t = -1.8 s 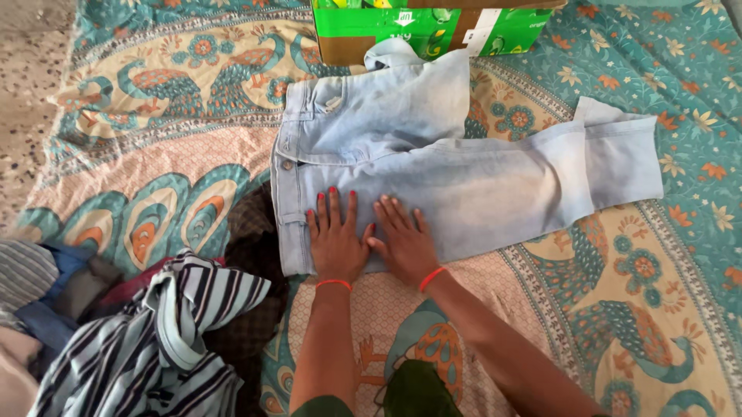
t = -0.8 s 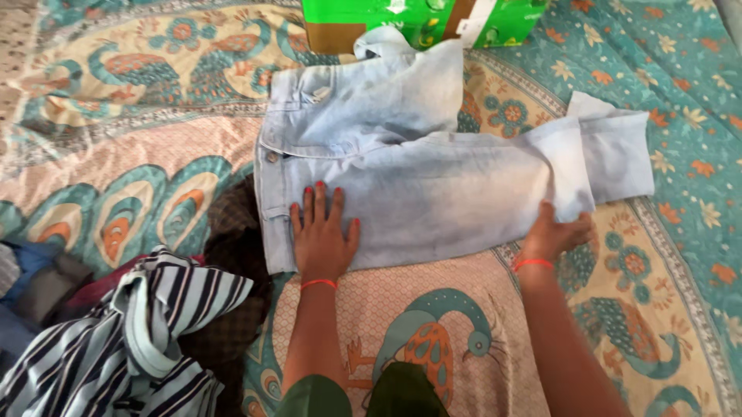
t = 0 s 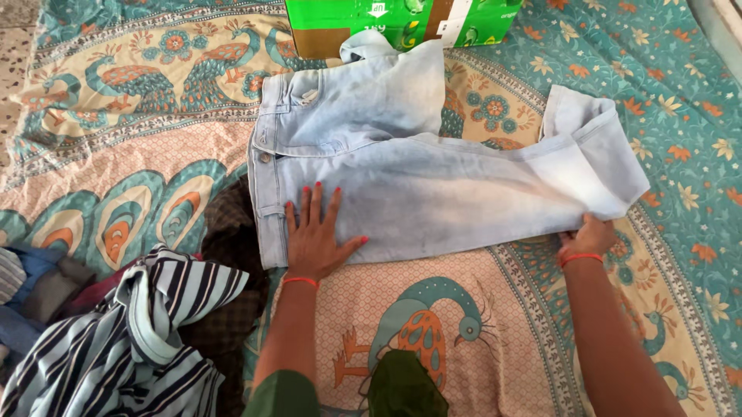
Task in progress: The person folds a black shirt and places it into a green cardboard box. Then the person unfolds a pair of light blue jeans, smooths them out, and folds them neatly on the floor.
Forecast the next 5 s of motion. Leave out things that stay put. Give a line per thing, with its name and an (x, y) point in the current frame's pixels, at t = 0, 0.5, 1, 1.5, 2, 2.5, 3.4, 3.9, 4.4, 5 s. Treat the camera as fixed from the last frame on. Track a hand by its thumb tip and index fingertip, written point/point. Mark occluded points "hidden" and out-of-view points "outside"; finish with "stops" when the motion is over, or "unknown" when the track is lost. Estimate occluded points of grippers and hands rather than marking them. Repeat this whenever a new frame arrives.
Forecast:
left hand: (365, 239)/(339, 189) (344, 263)/(342, 255) (392, 199)/(382, 178) (388, 204)/(368, 173) stops
right hand: (586, 211)/(587, 206) (607, 211)/(606, 215) (410, 193)/(427, 169) (509, 178)/(531, 158) (415, 146)/(435, 150) (418, 66)/(433, 32) (460, 160)/(476, 139) (472, 146)/(476, 146) (398, 211)/(411, 174) (402, 239)/(411, 201)

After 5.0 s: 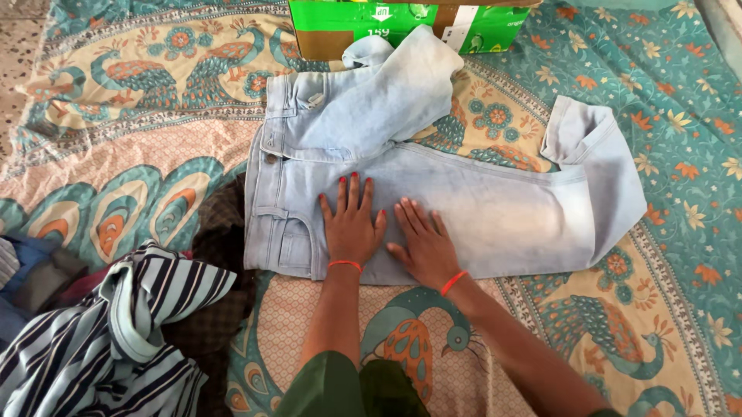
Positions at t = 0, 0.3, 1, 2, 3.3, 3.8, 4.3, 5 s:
light blue jeans: (420, 180) (420, 180) (420, 180) (420, 180) (420, 180) (420, 180) (420, 180) (410, 194)
left hand: (380, 212)/(366, 179) (382, 211)/(367, 179) (389, 211)/(378, 183) (392, 210)/(377, 179) (399, 213)/(383, 179) (453, 204)/(436, 172) (453, 208)/(438, 176) (549, 224)/(525, 188)
right hand: (396, 245)/(407, 207) (475, 219)/(503, 185) (478, 221)/(500, 193) (397, 203)/(405, 172) (440, 215)/(452, 178) (463, 209)/(471, 178) (542, 219)/(559, 191) (646, 204)/(646, 208)

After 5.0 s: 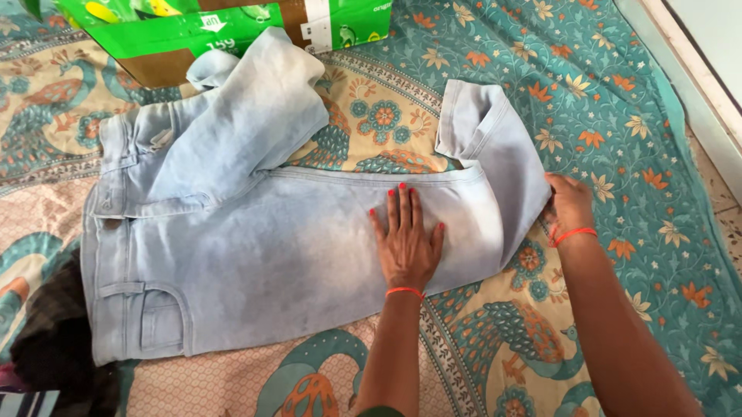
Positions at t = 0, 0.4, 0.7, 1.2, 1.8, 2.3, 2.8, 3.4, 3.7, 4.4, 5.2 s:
light blue jeans: (304, 214) (307, 212) (323, 217) (336, 222) (347, 219) stops
left hand: (440, 224)/(409, 189) (439, 224)/(411, 189) (438, 227)/(411, 192) (438, 226)/(412, 191) (442, 227)/(414, 191) (440, 225)/(412, 190) (441, 226)/(414, 191) (434, 223)/(416, 191) (428, 218)/(415, 193) (439, 221)/(419, 194) (517, 201)/(501, 165)
right hand: (551, 171)/(554, 173) (539, 156)/(527, 153) (592, 147)/(628, 113) (673, 182)/(686, 166) (519, 212)/(543, 185) (508, 213)/(527, 181) (463, 229)/(469, 195) (491, 213)/(507, 176) (445, 239)/(452, 199) (463, 227)/(471, 191) (564, 189)/(582, 161)

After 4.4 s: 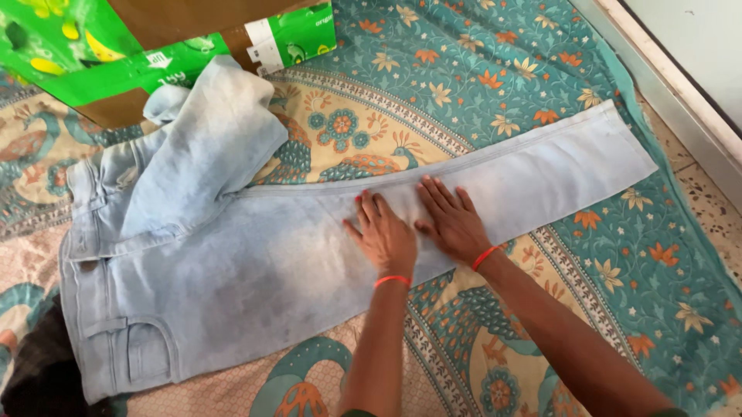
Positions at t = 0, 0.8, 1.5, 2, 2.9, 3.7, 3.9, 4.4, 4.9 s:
left hand: (398, 222)/(375, 198) (470, 190)/(449, 156) (500, 180)/(472, 150) (502, 176)/(473, 146) (500, 176)/(472, 146) (485, 176)/(455, 150) (410, 190)/(381, 161) (369, 228)/(337, 198) (357, 226)/(335, 194)
right hand: (422, 223)/(425, 187) (515, 169)/(529, 139) (556, 143)/(571, 117) (510, 180)/(512, 146) (556, 146)/(565, 117) (500, 175)/(508, 142) (505, 180)/(513, 148) (482, 182)/(496, 149) (375, 232)/(387, 187)

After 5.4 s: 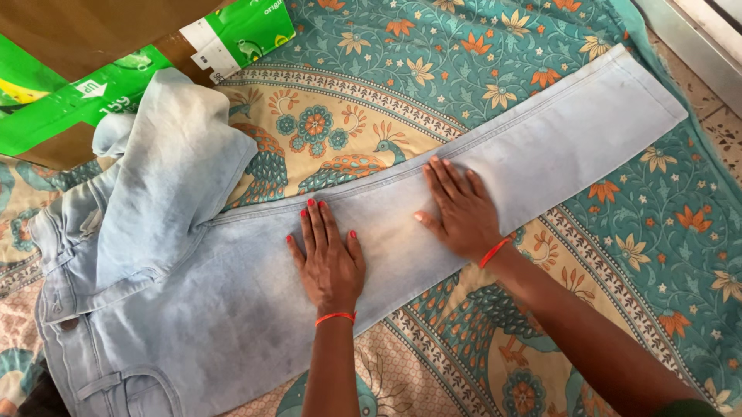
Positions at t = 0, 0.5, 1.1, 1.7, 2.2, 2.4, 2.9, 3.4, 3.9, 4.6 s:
left hand: (350, 233)/(320, 201) (354, 235)/(324, 204) (460, 213)/(429, 179) (482, 186)/(458, 157) (474, 178)/(448, 148) (476, 171)/(453, 142) (506, 157)/(484, 124) (505, 160)/(486, 127) (497, 181)/(466, 140) (394, 212)/(357, 184)
right hand: (418, 213)/(430, 166) (468, 188)/(481, 146) (482, 190)/(493, 146) (480, 179)/(480, 144) (533, 127)/(541, 89) (530, 121)/(540, 85) (553, 101)/(564, 66) (515, 144)/(518, 104) (505, 144)/(512, 104) (410, 193)/(417, 151)

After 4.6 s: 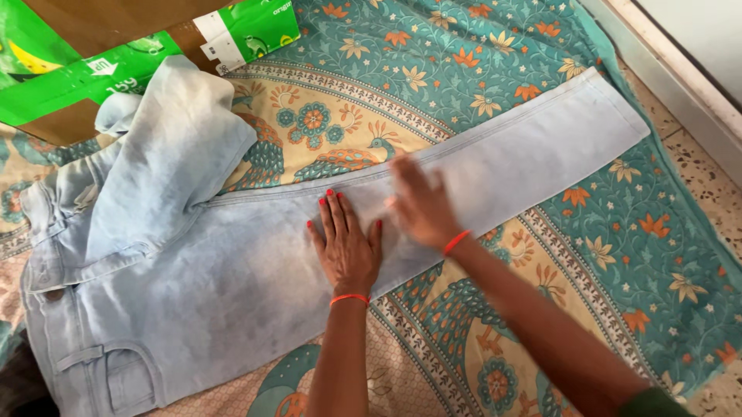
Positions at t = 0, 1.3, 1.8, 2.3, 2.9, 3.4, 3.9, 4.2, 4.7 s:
left hand: (375, 222)/(339, 194) (371, 222)/(335, 192) (364, 221)/(330, 195) (366, 224)/(329, 196) (357, 224)/(331, 196) (342, 217)/(328, 192) (278, 224)/(263, 188) (275, 223)/(256, 189) (274, 221)/(243, 187)
right hand: (391, 205)/(398, 165) (414, 194)/(428, 156) (363, 219)/(364, 182) (452, 183)/(469, 149) (412, 220)/(419, 176) (355, 232)/(354, 193) (354, 236)/(345, 190) (346, 238)/(343, 188) (319, 211)/(330, 176)

